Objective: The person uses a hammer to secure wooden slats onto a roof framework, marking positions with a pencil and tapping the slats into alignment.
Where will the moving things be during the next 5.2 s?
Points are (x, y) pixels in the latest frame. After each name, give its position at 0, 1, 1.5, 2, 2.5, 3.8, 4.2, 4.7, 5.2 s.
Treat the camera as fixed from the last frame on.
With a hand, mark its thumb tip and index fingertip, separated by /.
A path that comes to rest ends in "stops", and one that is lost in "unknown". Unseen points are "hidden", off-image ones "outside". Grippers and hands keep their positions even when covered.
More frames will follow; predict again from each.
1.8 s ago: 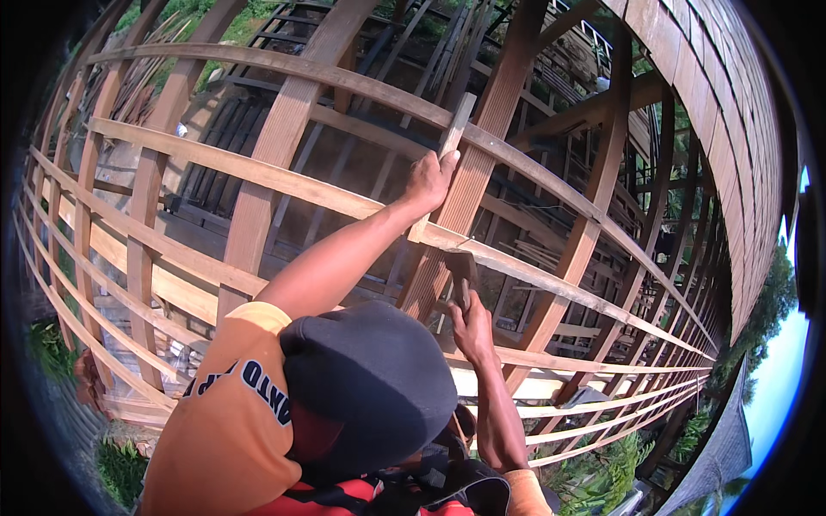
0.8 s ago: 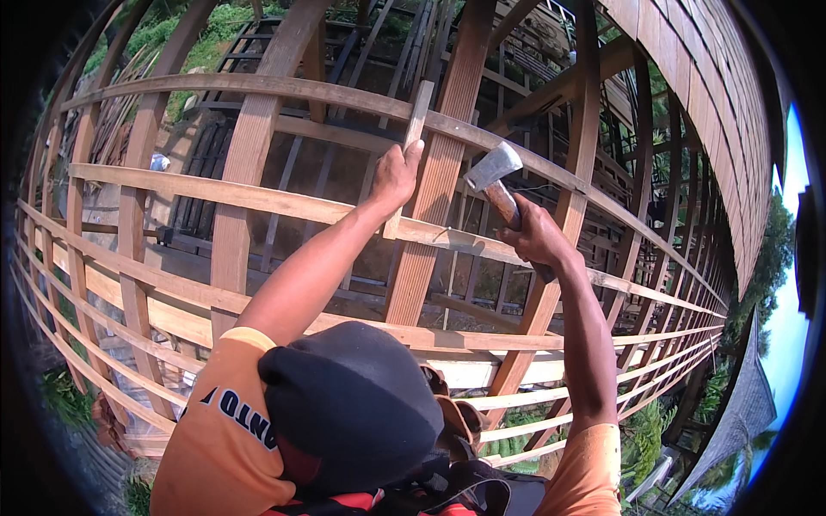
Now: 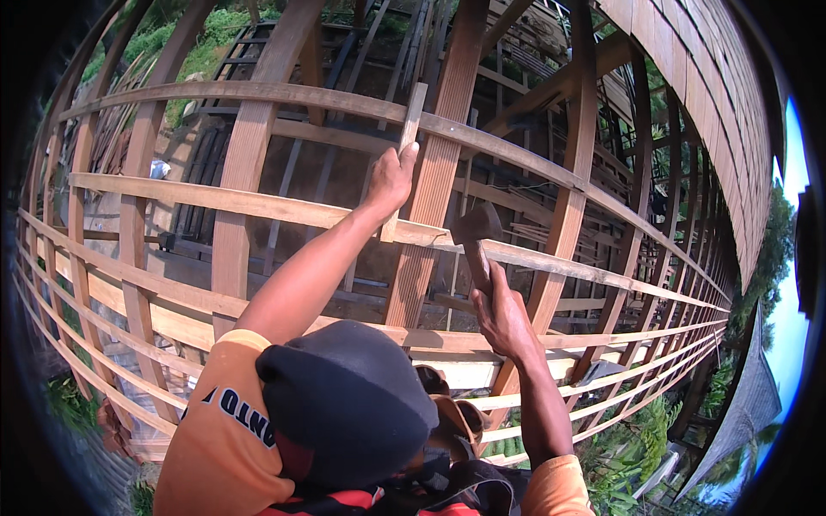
hatchet with wooden handle: (476, 250) (476, 262) (463, 260) (468, 267) (480, 311) (492, 271) (681, 331) (611, 259) (573, 247)
left hand: (415, 144)/(402, 164) (413, 144)/(401, 165) (413, 148)/(402, 168) (411, 145)/(398, 165) (399, 141)/(392, 166) (409, 141)/(403, 164) (399, 145)/(393, 169) (407, 146)/(398, 167) (408, 145)/(399, 165)
right hand: (480, 292)/(489, 258) (465, 292)/(477, 274) (459, 299)/(467, 283) (454, 298)/(460, 293) (455, 329)/(462, 324) (467, 301)/(485, 279) (628, 341)/(647, 284) (554, 285)/(561, 259) (522, 282)/(527, 260)

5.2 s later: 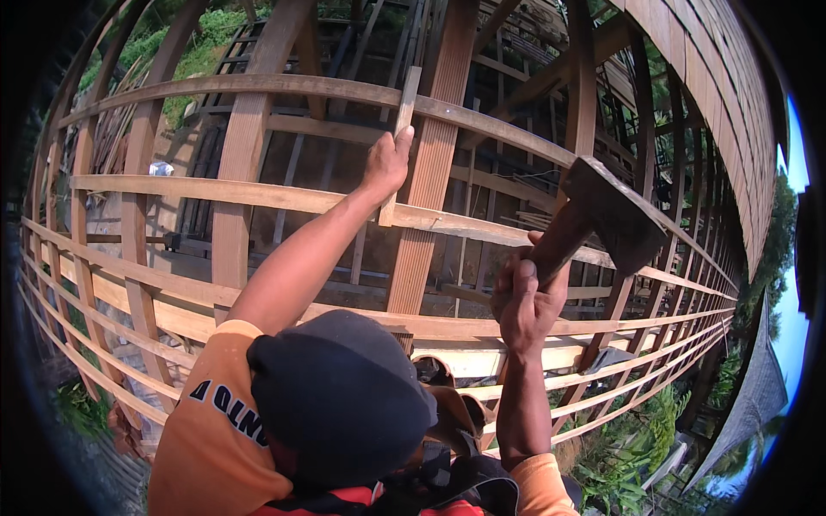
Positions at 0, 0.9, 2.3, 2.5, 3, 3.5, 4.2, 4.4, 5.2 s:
hatchet with wooden handle: (578, 226) (456, 250) (455, 263) (457, 262) (456, 271) (459, 276) (462, 280) (454, 278) (550, 200)
short notched wooden spacer stick: (400, 144) (410, 142) (398, 126) (307, 79) (185, 122) (186, 119) (190, 104) (185, 114) (184, 115)
left hand: (407, 129)/(400, 151) (416, 128)/(407, 147) (413, 142)/(392, 135) (321, 91)/(305, 85) (198, 129)/(193, 125) (194, 136)/(186, 132) (195, 139)/(189, 134) (194, 145)/(186, 145) (185, 139)/(176, 136)
right hand: (526, 263)/(530, 241) (436, 282)/(438, 284) (430, 293)/(432, 297) (435, 297)/(439, 298) (432, 300)/(435, 309) (435, 300)/(438, 313) (436, 301)/(439, 317) (431, 300)/(435, 314) (573, 247)/(583, 237)

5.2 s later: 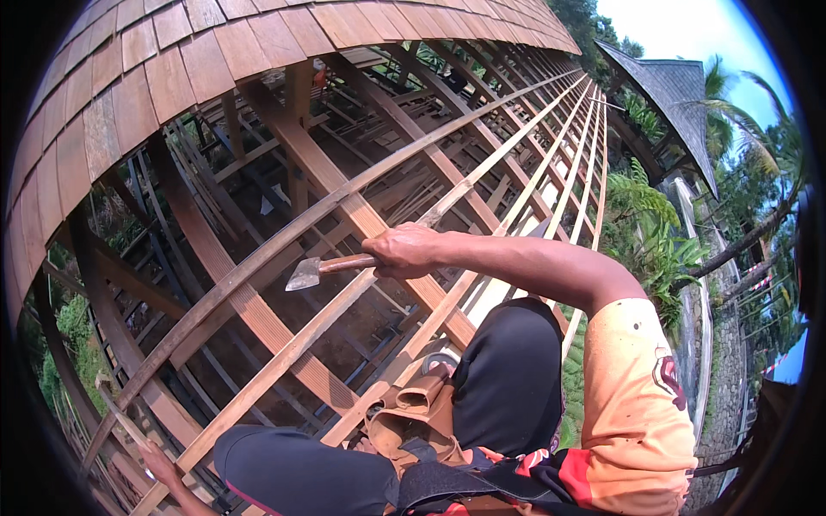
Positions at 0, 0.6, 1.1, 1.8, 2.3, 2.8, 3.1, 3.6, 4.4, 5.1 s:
hatchet with wooden handle: (336, 266) (310, 282) (330, 275) (326, 279) (327, 278) (331, 274) (331, 277) (342, 261) (310, 336) (276, 344)
left hand: (147, 440)/(141, 443) outside (405, 486)/(385, 492) (424, 431)/(417, 433) (406, 444)/(402, 446) (400, 442)/(399, 442) (395, 447)/(396, 447) (211, 452)/(207, 428) (133, 454)/(135, 453) (139, 455)/(141, 455)
right hand: (381, 272)/(381, 255) (338, 298)/(341, 284) (363, 292)/(356, 278) (359, 296)/(353, 281) (360, 296)/(353, 280) (363, 293)/(354, 276) (365, 293)/(355, 276) (372, 278)/(358, 264) (327, 350)/(306, 326) (299, 372)/(291, 351)

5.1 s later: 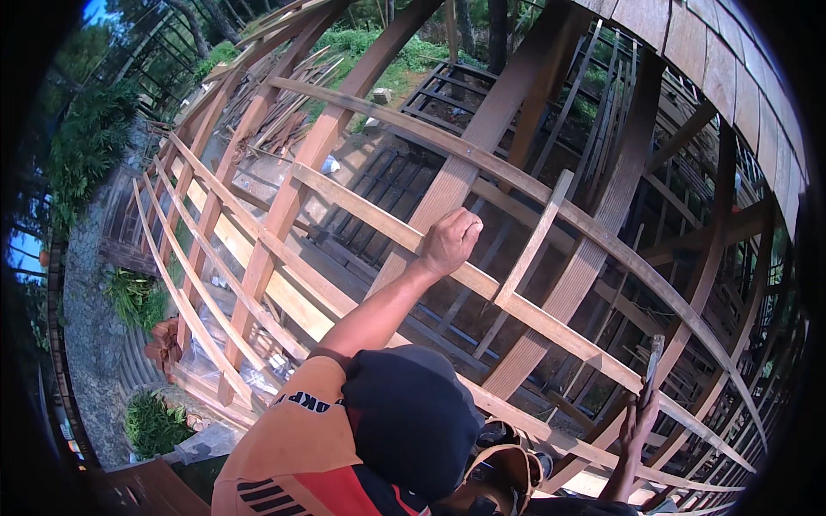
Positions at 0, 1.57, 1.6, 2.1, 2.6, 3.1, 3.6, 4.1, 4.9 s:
hatchet with wooden handle: (650, 370) (621, 343) (620, 341) (615, 465) (575, 345) (572, 343) (521, 394) (559, 372) (554, 369)
small metal nail: hidden hidden hidden hidden hidden (499, 227) (561, 325) (558, 332) (560, 333)
left hand: (477, 224)/(474, 226) (385, 192)/(386, 187) (388, 185)/(389, 182) (397, 192)/(395, 193) (361, 168)/(363, 171) (486, 224)/(488, 226) (563, 326)/(565, 322) (555, 330)/(560, 327) (554, 338)/(565, 325)
right hand: (632, 399)/(645, 384) (607, 369)/(620, 361) (607, 370)/(621, 362) (577, 471)/(572, 479) (548, 348)/(543, 355) (547, 350)/(545, 356) (490, 398)/(487, 397) (528, 382)/(546, 382) (520, 384)/(528, 385)

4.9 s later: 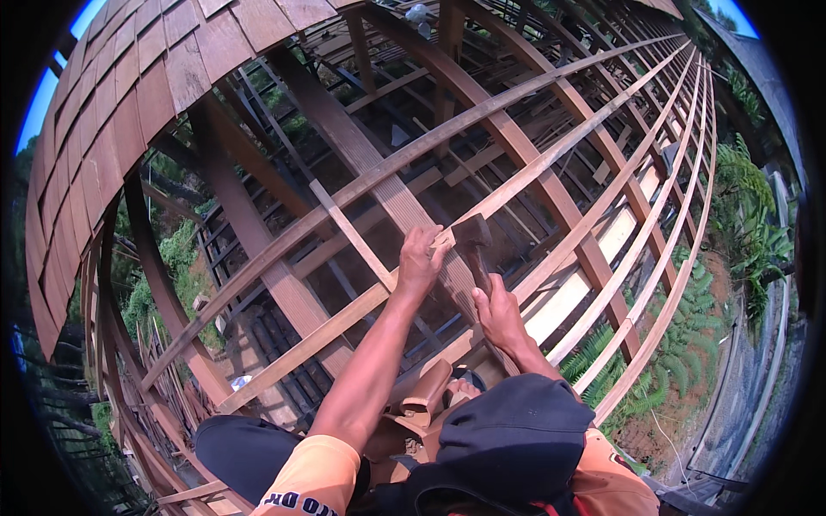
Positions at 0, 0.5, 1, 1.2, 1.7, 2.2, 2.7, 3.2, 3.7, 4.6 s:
hatchet with wooden handle: (475, 255) (477, 251) (560, 228) (512, 251) (542, 260) (567, 277) (590, 281) (614, 292) (647, 297) (481, 299)
short notched wooden spacer stick: (352, 235) (351, 242) (352, 247) (350, 246) (350, 251) (349, 251) (349, 250) (348, 250) (345, 249) (365, 241)
left hand: (448, 247)/(440, 234) (373, 257)/(362, 270) (376, 274)/(362, 281) (374, 276)/(358, 277) (373, 278)/(360, 281) (372, 278)/(360, 281) (374, 279)/(361, 281) (374, 281)/(362, 284) (368, 279)/(356, 281) (381, 242)/(379, 270)
right hand: (477, 291)/(483, 283) (476, 288)/(481, 283) (519, 264)/(525, 246) (481, 282)/(492, 268) (503, 286)/(507, 269) (525, 292)/(529, 270) (541, 290)/(551, 262) (567, 297)/(570, 260) (602, 304)/(612, 255) (472, 333)/(475, 332)

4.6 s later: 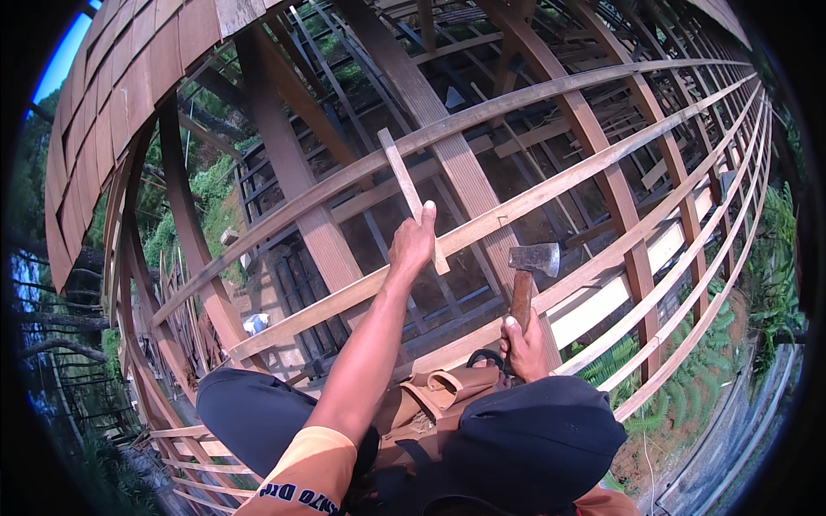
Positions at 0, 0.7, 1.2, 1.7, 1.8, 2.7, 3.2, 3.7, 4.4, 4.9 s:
hatchet with wooden handle: (525, 284) (509, 290) (514, 288) (513, 279) (512, 279) (560, 251) (670, 287) (644, 215) (437, 145) (427, 163)
short notched wooden spacer stick: (413, 200) (427, 182) (415, 184) (415, 184) (415, 184) (415, 184) (415, 184) (415, 184) (416, 175) (422, 185)
left hand: (430, 204)/(422, 232) (452, 188)/(440, 215) (322, 218)/(327, 229) (271, 362)/(304, 350) (266, 355)/(298, 336) (260, 326)/(285, 308) (254, 327)/(282, 309) (255, 325)/(283, 307) stops
right hand: (509, 318)/(511, 317) (499, 328)/(506, 324) (502, 326)/(509, 323) (495, 307)/(502, 305) (494, 309)/(501, 306) (532, 284)/(535, 289) (622, 279)/(636, 255) (580, 219)/(597, 211) (430, 192)/(450, 173) (440, 205)/(452, 180)

